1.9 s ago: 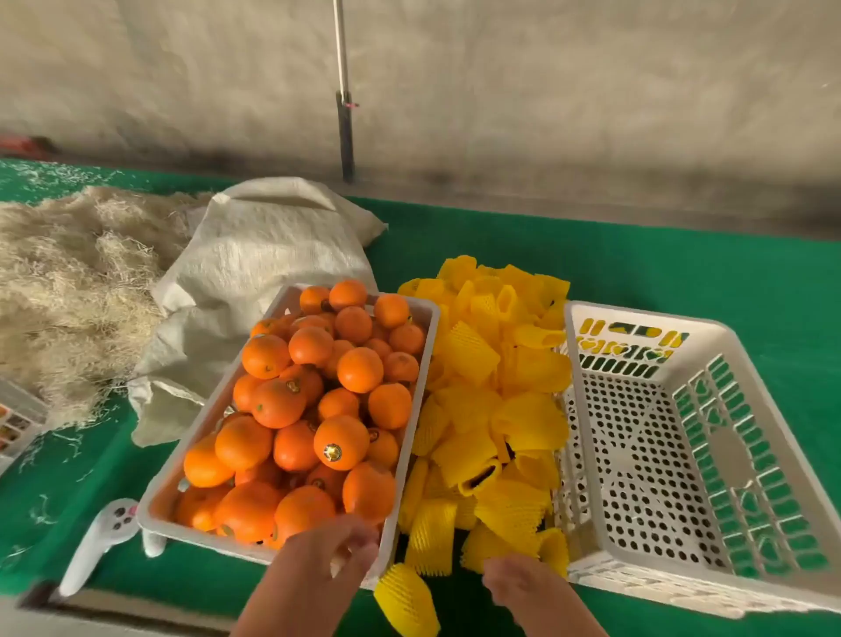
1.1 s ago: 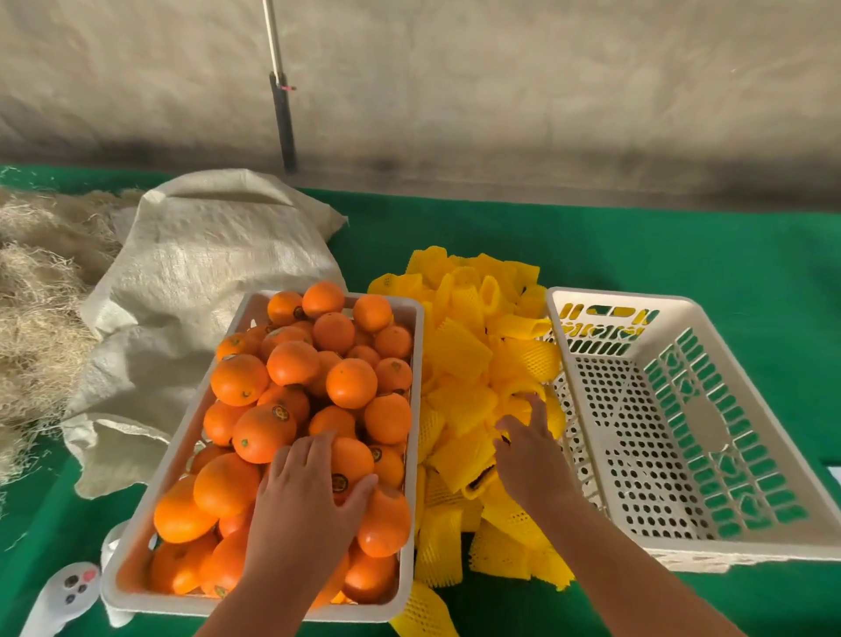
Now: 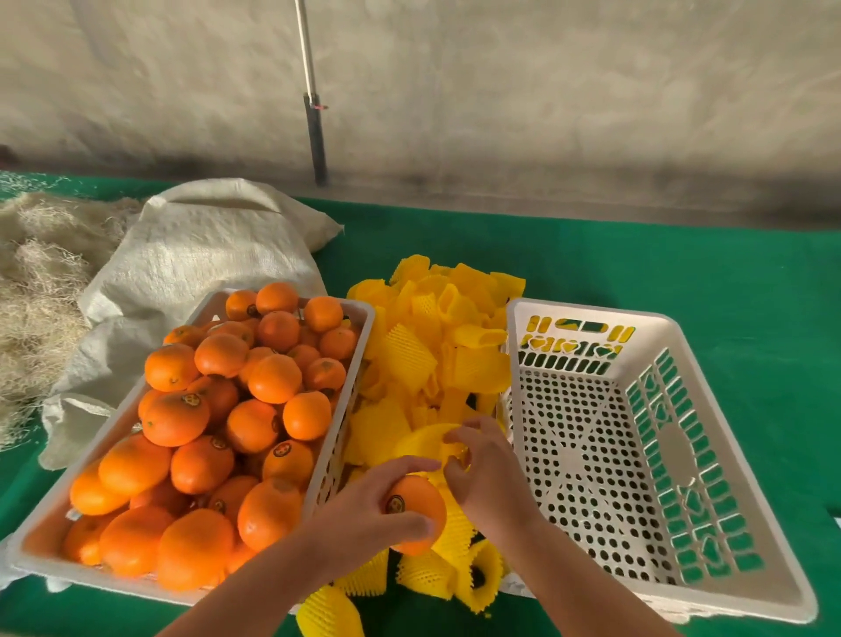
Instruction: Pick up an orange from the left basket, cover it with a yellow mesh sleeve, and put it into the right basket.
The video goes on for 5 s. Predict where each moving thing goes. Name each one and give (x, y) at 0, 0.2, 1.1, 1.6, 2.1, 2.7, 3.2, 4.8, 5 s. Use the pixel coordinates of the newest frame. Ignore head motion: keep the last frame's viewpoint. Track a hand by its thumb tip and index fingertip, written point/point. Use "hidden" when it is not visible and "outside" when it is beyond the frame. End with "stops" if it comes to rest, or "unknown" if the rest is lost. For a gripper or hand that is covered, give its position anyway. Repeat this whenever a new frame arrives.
orange: (414, 512) (429, 495) (406, 425) (421, 410) (417, 410) (418, 407) (428, 413) hidden hidden
yellow mesh sleeve: (431, 444) (436, 435) (440, 406) (443, 391) (418, 389) (415, 388) (438, 400) hidden hidden
left hand: (436, 519)/(438, 454) (452, 497)/(450, 434) (416, 418)/(415, 405) (418, 423)/(425, 407) (439, 433)/(411, 396) (433, 428)/(405, 392) (440, 441)/(417, 404) unknown
right hand: (451, 455)/(441, 435) (449, 445)/(438, 419) (442, 430)/(437, 391) (424, 446)/(423, 392) (421, 448)/(416, 395) (425, 446)/(415, 396) (417, 435)/(457, 362) unknown

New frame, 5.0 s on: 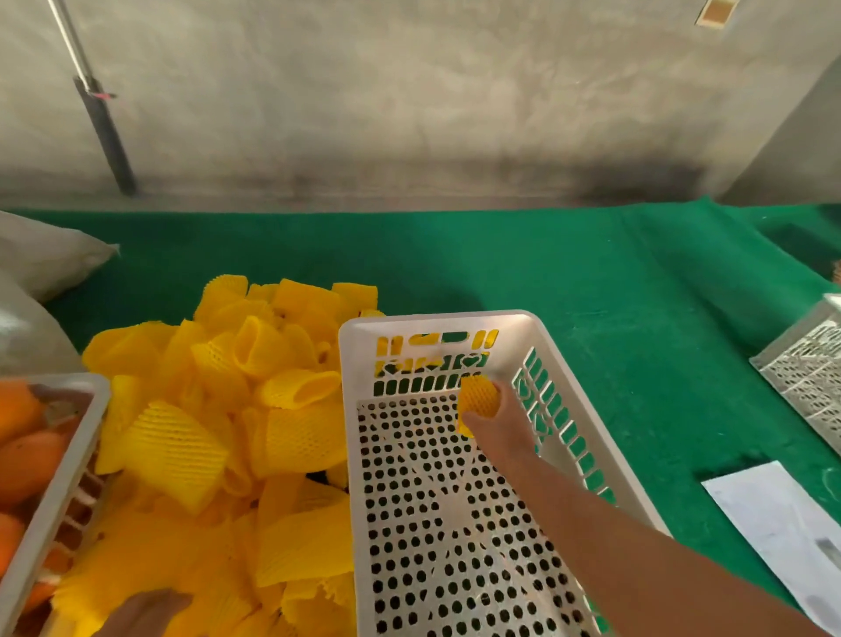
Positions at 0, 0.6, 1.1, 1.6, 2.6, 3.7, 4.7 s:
yellow mesh sleeve: (306, 542) (306, 542) (306, 542) (292, 540) (273, 543) (294, 558) (280, 556)

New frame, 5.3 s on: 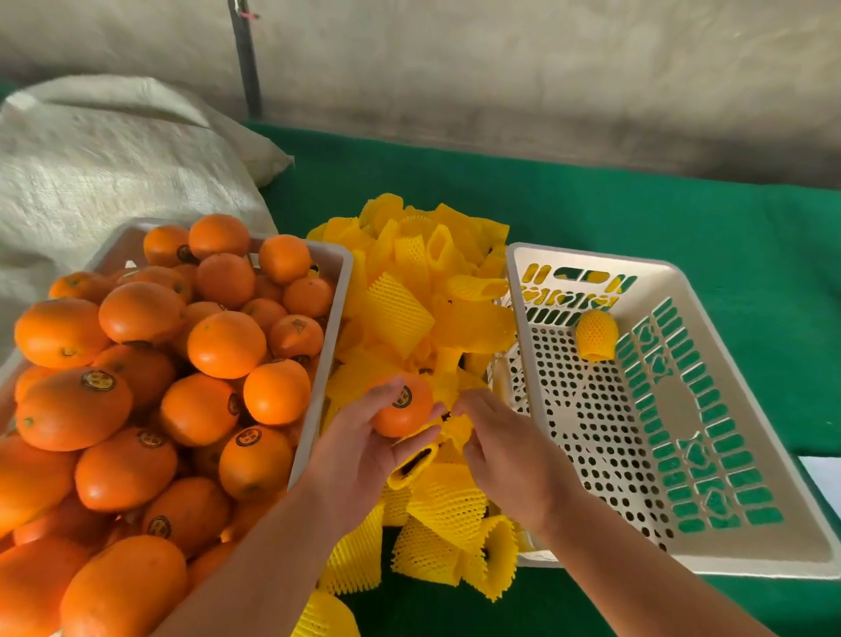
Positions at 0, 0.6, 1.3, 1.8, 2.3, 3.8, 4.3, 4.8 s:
orange: (401, 406) (430, 410) (444, 413) (431, 406) (408, 403) hidden hidden (677, 535)
yellow mesh sleeve: (457, 405) (456, 385) (454, 383) (444, 381) (428, 388) hidden hidden (679, 535)
left hand: (406, 383)/(408, 376) (440, 421)/(439, 387) (459, 436)/(454, 388) (459, 422)/(422, 391) (433, 408)/(393, 384) unknown
right hand: (471, 438)/(451, 417) (462, 440)/(447, 397) (462, 438)/(453, 386) (451, 430)/(450, 384) (431, 453)/(420, 393) unknown

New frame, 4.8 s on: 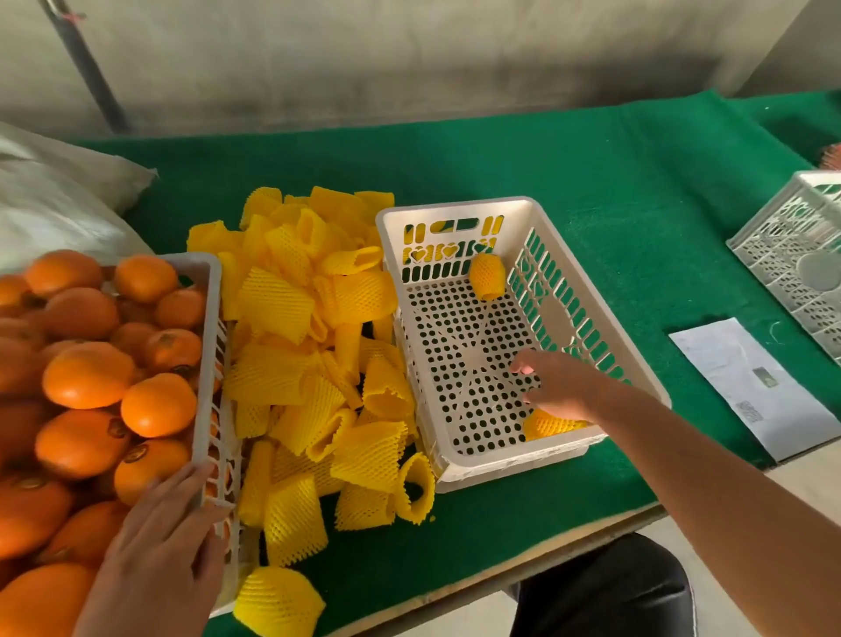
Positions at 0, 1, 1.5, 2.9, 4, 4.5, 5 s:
orange: (151, 470) (151, 470) (137, 476) (183, 586) (248, 461) (290, 433) (237, 423)
yellow mesh sleeve: (415, 487) (415, 487) (406, 501) (320, 444) (345, 448) (328, 384) (272, 359)
left hand: (222, 529)/(227, 522) (170, 501)/(137, 439) (183, 489)/(110, 452) (206, 568)/(235, 481) (233, 415)/(253, 415) (328, 441)/(265, 372) (276, 444)/(215, 377)
right hand: (532, 394)/(514, 369) (429, 417)/(441, 425) (392, 501)/(388, 510) (294, 478)/(301, 485) (322, 478)/(324, 408) (305, 472)/(330, 380) (316, 423)/(341, 356)

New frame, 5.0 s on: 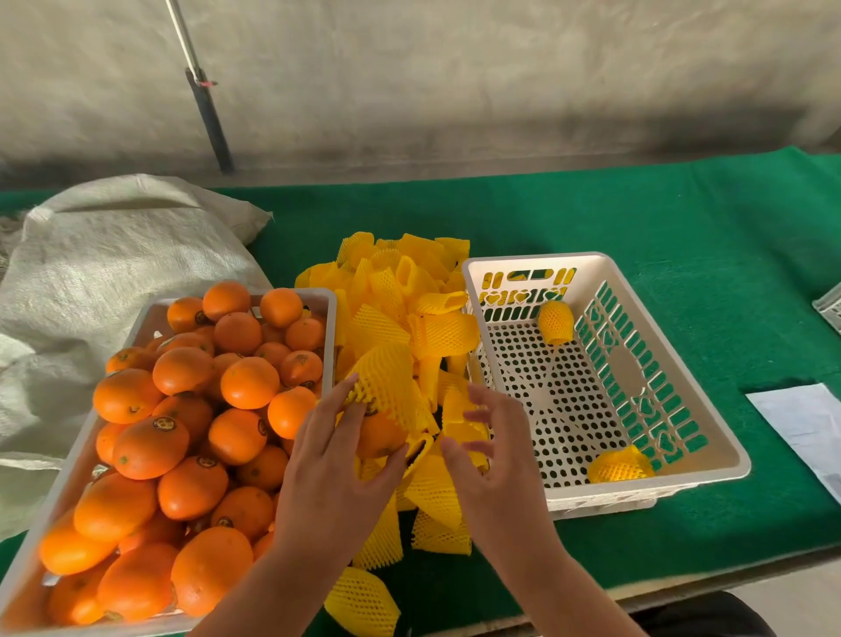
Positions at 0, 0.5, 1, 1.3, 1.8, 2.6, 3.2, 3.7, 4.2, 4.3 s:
orange: (378, 432) (389, 442) (358, 433) (385, 435) (422, 422) (425, 468) (589, 436) (574, 468) stops
yellow mesh sleeve: (388, 384) (399, 395) (377, 416) (396, 422) (421, 418) (424, 463) (588, 436) (574, 469) stops
left hand: (406, 452)/(362, 394) (425, 464)/(373, 394) (374, 452)/(337, 395) (392, 444)/(366, 404) (381, 471)/(390, 454) (395, 442)/(404, 437) (337, 527)/(335, 494) (335, 526)/(334, 511) (342, 522)/(340, 501) (337, 525)/(340, 503)
right hand: (439, 440)/(463, 388) (426, 440)/(431, 438) (382, 474)/(390, 484) (350, 488)/(432, 362) (399, 448)/(467, 360) (414, 446)/(433, 399) (566, 444)/(573, 399) (556, 480)/(561, 442) (558, 419)/(563, 408) (550, 404)/(548, 403)

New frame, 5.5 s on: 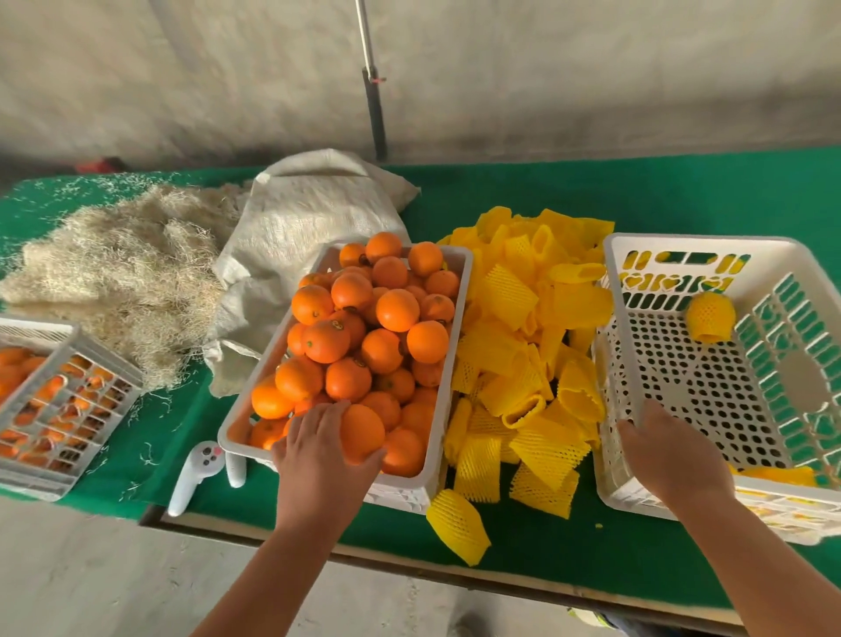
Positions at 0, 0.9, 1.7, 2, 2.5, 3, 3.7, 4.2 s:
orange: (357, 432) (461, 409) (459, 410) (493, 439) (541, 484) (494, 401) (529, 381) (499, 358)
yellow mesh sleeve: (551, 447) (551, 447) (541, 430) (551, 434) (541, 425) (544, 424) (534, 357) (512, 354)
left hand: (388, 451)/(347, 405) (490, 431)/(450, 378) (488, 431)/(451, 378) (517, 462)/(491, 399) (563, 481)/(563, 452) (486, 383)/(502, 394) (559, 401)/(527, 368) (513, 374)/(497, 341)
right hand: (631, 441)/(638, 437) (583, 420)/(582, 410) (549, 437)/(548, 445) (573, 447)/(558, 434) (521, 482)/(547, 405) (540, 461)/(556, 392) (519, 418)/(551, 350) (505, 423)/(505, 371)

